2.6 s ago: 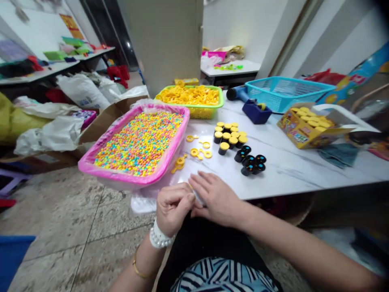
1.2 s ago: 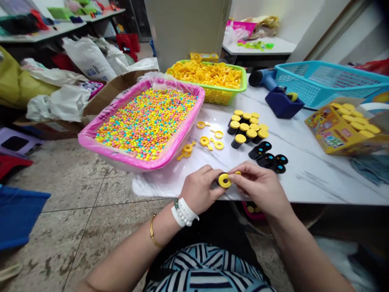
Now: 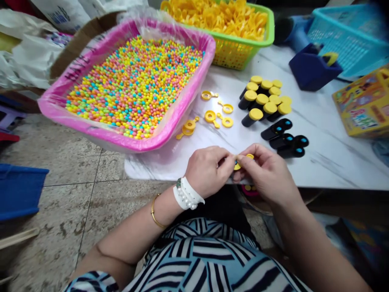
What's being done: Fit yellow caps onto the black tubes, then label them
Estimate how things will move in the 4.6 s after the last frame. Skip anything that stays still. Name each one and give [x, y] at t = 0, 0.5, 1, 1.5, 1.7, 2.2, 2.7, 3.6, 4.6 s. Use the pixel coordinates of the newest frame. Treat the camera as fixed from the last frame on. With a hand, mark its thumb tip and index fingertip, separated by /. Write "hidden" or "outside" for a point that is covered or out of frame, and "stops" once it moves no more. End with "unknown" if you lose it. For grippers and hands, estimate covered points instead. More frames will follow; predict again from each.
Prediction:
black tube: [233, 165] [225, 166] [228, 169] [238, 141] stops
yellow cap: [239, 163] [232, 164] [233, 167] [245, 136] stops
black tube: hidden hidden hidden [284, 155] [284, 155] [284, 155] [284, 155] [285, 155] [245, 171]
yellow cap: hidden hidden hidden hidden [202, 123] [190, 130] [245, 170] [319, 162] [254, 171]
left hand: [233, 161]/[230, 171] [234, 175]/[233, 165] [227, 178]/[226, 166] [198, 143]/[202, 145] [221, 159]/[227, 156] [210, 145]/[203, 130] [223, 176]/[231, 166] [288, 164]/[281, 153] [251, 176]/[248, 168]
right hand: [234, 158]/[240, 163] [241, 161]/[232, 158] [229, 172]/[231, 160] [252, 170]/[259, 155] [257, 183]/[255, 169] [240, 184]/[236, 178] [233, 190]/[236, 172] [322, 162]/[309, 164] [258, 166]/[254, 160]

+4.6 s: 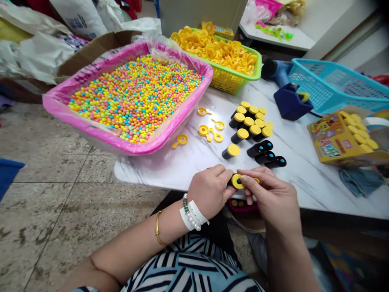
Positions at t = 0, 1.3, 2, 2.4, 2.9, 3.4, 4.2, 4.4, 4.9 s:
black tube: [232, 181] [234, 181] [231, 182] [230, 181] [230, 181] [236, 158] stops
yellow cap: [238, 181] [238, 180] [238, 181] [238, 182] [237, 179] [243, 155] stops
black tube: hidden hidden hidden hidden hidden [259, 151] [179, 178] [164, 175] [200, 175]
yellow cap: [182, 140] [182, 140] [182, 140] [182, 140] [182, 140] [182, 140] [182, 140] [174, 146] [205, 183]
left hand: [236, 186]/[234, 179] [235, 186]/[232, 181] [243, 185]/[240, 175] [240, 190]/[239, 180] [230, 187]/[229, 181] [232, 168]/[233, 152] [182, 184]/[188, 167] [169, 181]/[168, 166] [203, 182]/[203, 172]
right hand: [243, 177]/[240, 171] [242, 174]/[239, 172] [241, 173]/[246, 176] [244, 176]/[241, 177] [233, 187]/[234, 177] [254, 165]/[259, 158] [199, 174]/[188, 160] [180, 159]/[175, 145] [203, 190]/[205, 187]

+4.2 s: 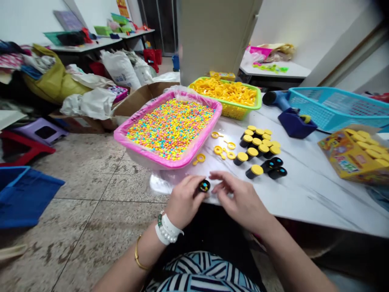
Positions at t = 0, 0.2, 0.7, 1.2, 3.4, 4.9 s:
black tube: [204, 187] [191, 185] [219, 186] [218, 188] hidden hidden
yellow cap: [201, 158] [196, 163] [224, 194] [225, 187] [100, 274] hidden
left hand: [205, 194]/[210, 179] [194, 191]/[194, 178] [223, 193]/[222, 184] [224, 193]/[221, 189] [212, 191]/[222, 190] [141, 236]/[139, 240]
right hand: [219, 184]/[210, 172] [203, 172]/[197, 161] [224, 198]/[225, 195] [220, 179]/[228, 183] unknown

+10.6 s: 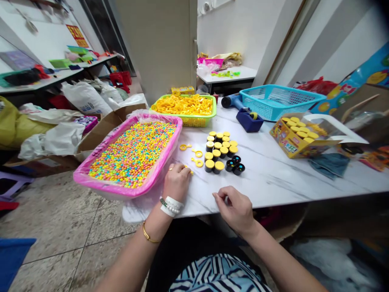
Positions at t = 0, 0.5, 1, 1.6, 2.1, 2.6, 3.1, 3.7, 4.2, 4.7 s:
black tube: [230, 166] [230, 166] [232, 187] [232, 190] [234, 191] [234, 190] [235, 188] [232, 194] [235, 191] [210, 188]
yellow cap: [188, 170] [253, 179] [248, 183] [233, 187] [236, 189] [236, 188] [237, 186] [235, 191] [236, 186] [211, 182]
left hand: [190, 172]/[192, 174] [236, 187]/[233, 179] [238, 193]/[233, 185] [237, 195]/[235, 191] [238, 195]/[234, 191] [237, 194]/[234, 190] [234, 181]/[232, 192] [241, 195]/[237, 191] [237, 196]/[230, 190] [211, 193]/[209, 188]
right hand: [218, 194]/[220, 197] [246, 180]/[244, 170] [245, 184]/[246, 181] [233, 181]/[237, 184] [233, 181]/[240, 184] [233, 182]/[240, 185] [235, 184]/[237, 184] [232, 186]/[237, 186] [231, 192]/[232, 188] [222, 196]/[219, 185]

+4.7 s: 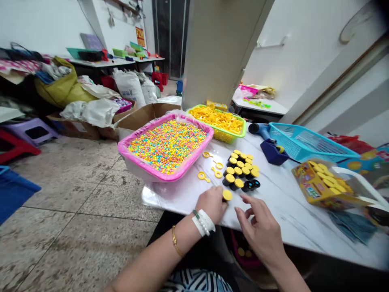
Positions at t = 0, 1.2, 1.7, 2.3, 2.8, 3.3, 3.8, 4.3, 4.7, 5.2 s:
black tube: [227, 182] [227, 182] [227, 182] [219, 197] [220, 201] [229, 185] [229, 182] [222, 178] [220, 181] [221, 182]
yellow cap: [230, 178] [230, 178] [230, 178] [225, 193] [225, 198] [233, 184] [234, 180] [226, 176] [223, 178] [222, 178]
black tube: [224, 200] [262, 181] stops
yellow cap: [227, 195] [267, 178] stops
yellow cap: [202, 175] [206, 181] [217, 192] [236, 211] [236, 203] [260, 205] [253, 202] [247, 204] [246, 203] [258, 207]
left hand: [226, 204]/[225, 199] [205, 185]/[205, 185] [220, 199]/[223, 200] [223, 200]/[223, 195] [221, 203]/[222, 197] [233, 192]/[229, 188] [235, 191]/[231, 186] [225, 181]/[224, 175] [223, 183]/[223, 176] [253, 193]/[248, 180]
right hand: [240, 210]/[240, 199] [270, 198]/[268, 193] [227, 196]/[227, 188] [239, 210]/[235, 209] [239, 195]/[234, 195] [262, 199]/[258, 200] [254, 196]/[250, 198] [249, 195]/[243, 197] [250, 196]/[243, 198] [263, 202]/[257, 202]

